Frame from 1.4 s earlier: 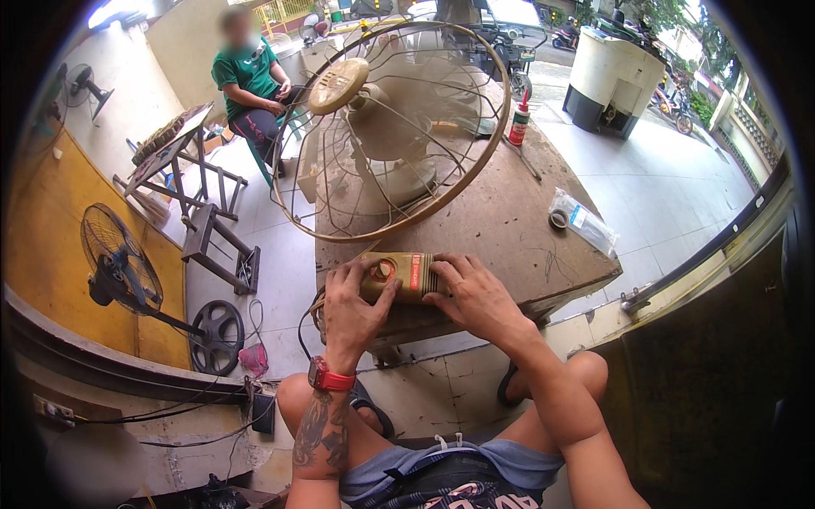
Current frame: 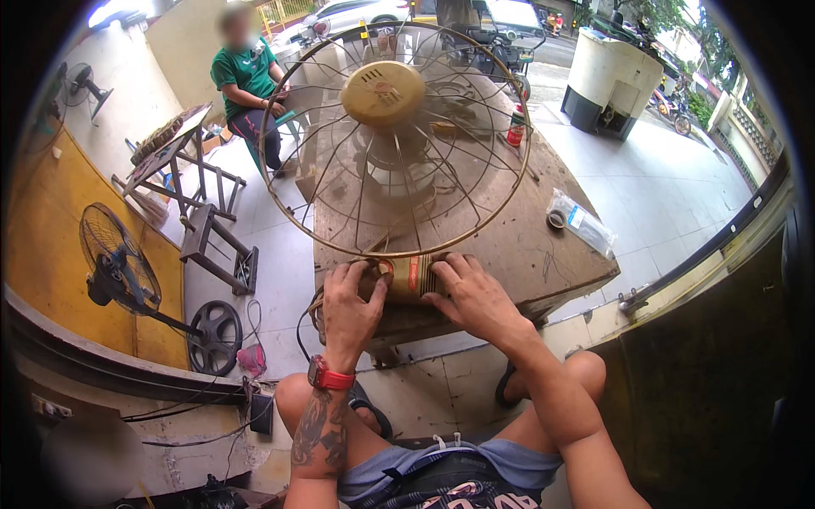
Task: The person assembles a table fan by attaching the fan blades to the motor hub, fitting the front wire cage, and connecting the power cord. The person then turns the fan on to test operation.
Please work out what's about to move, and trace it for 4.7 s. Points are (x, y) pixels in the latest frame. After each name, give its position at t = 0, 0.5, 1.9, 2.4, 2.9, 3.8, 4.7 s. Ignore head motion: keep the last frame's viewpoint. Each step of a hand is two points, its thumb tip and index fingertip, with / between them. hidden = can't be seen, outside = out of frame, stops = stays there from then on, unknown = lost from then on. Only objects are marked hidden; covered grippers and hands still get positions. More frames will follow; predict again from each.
left hand: (382, 281)/(368, 267) (385, 276)/(370, 262) (386, 269)/(371, 260) (387, 268)/(374, 262) (385, 269)/(376, 261) (375, 291)/(368, 250) (378, 269)/(379, 260)

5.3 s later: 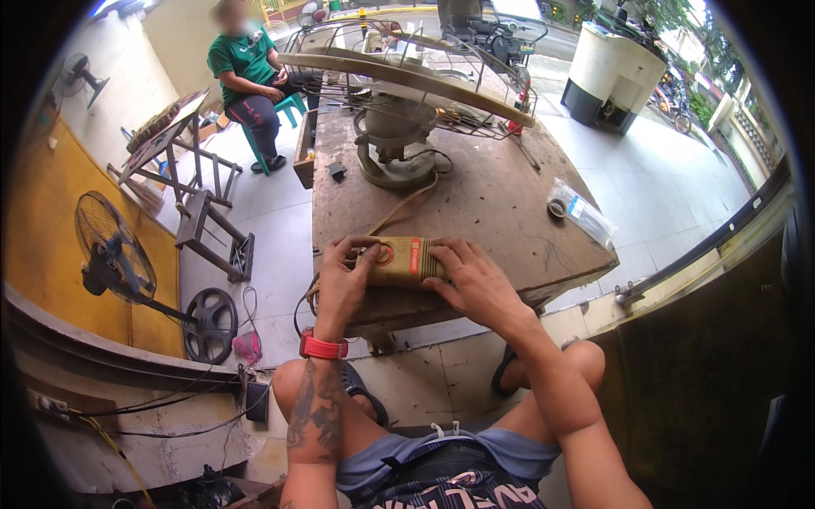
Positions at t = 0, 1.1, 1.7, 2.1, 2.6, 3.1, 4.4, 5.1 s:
left hand: (376, 248)/(371, 243) (380, 254)/(381, 243) (375, 280)/(362, 245) stops
right hand: (430, 283)/(435, 251) (428, 283)/(434, 251) (380, 260)/(385, 251) (376, 261)/(383, 256) stops

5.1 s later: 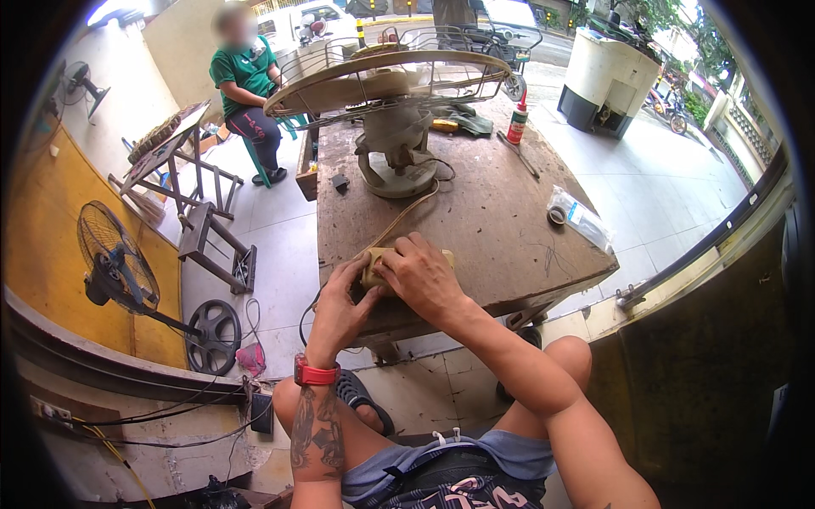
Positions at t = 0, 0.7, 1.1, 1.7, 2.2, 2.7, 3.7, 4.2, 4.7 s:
right hand: (379, 268)/(389, 263) (376, 265)/(386, 259) (377, 266)/(387, 258) (377, 265)/(387, 259) (377, 265)/(388, 260) (378, 265)/(388, 259) (378, 260)/(389, 256) (394, 250)/(400, 245) (403, 271)/(380, 258)

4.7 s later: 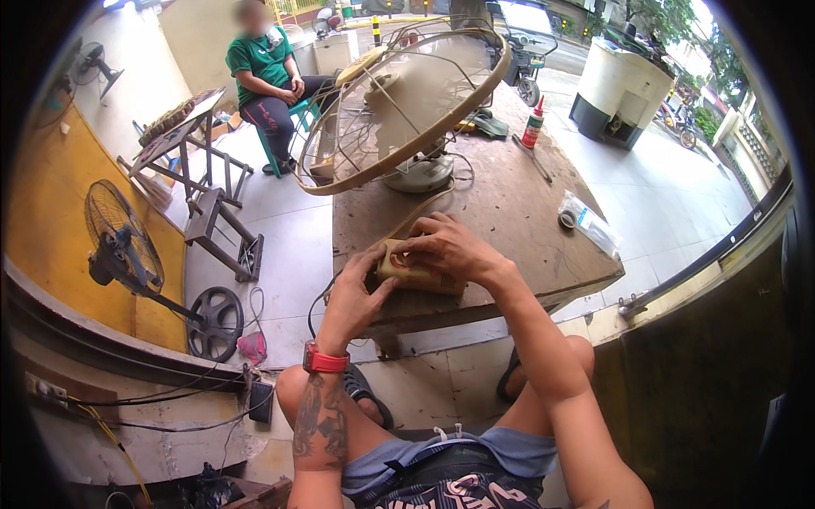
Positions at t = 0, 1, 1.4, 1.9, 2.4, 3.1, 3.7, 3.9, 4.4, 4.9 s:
left hand: (394, 281)/(382, 249) (396, 11)/outside (418, 3)/outside outside outside outside outside outside (397, 43)/outside (93, 365)/(86, 358)
right hand: (416, 264)/(394, 251) (412, 264)/(387, 254) (402, 267)/(390, 249) (403, 266)/(390, 249) (402, 267)/(391, 255) (406, 286)/(399, 252) (398, 274)/(393, 258) (384, 270)/(382, 253) (392, 257)/(400, 226) (457, 290)/(453, 266)

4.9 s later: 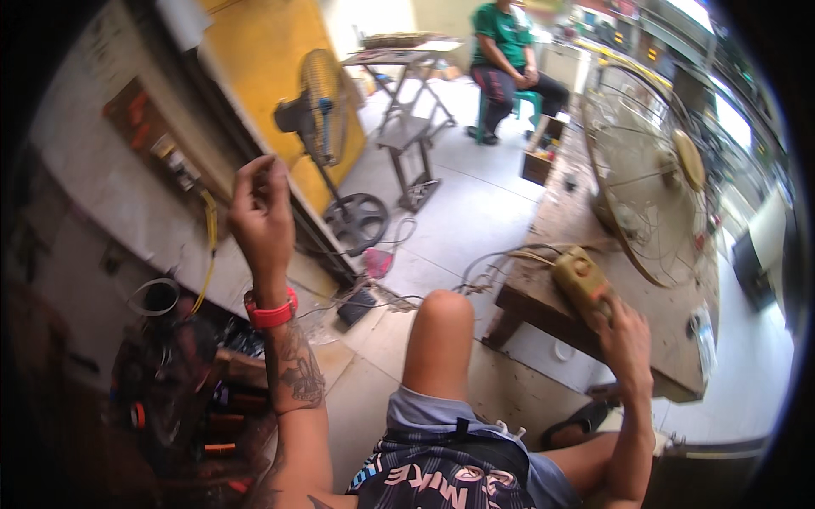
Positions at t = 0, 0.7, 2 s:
power plug with cord: (181, 172) (192, 126) (549, 241)
left hand: (281, 166)/(272, 158) (196, 134)/(196, 132) (545, 251)/(526, 246)
right hand: (601, 317)/(609, 297) (593, 316)/(605, 298) (626, 339)/(637, 322)

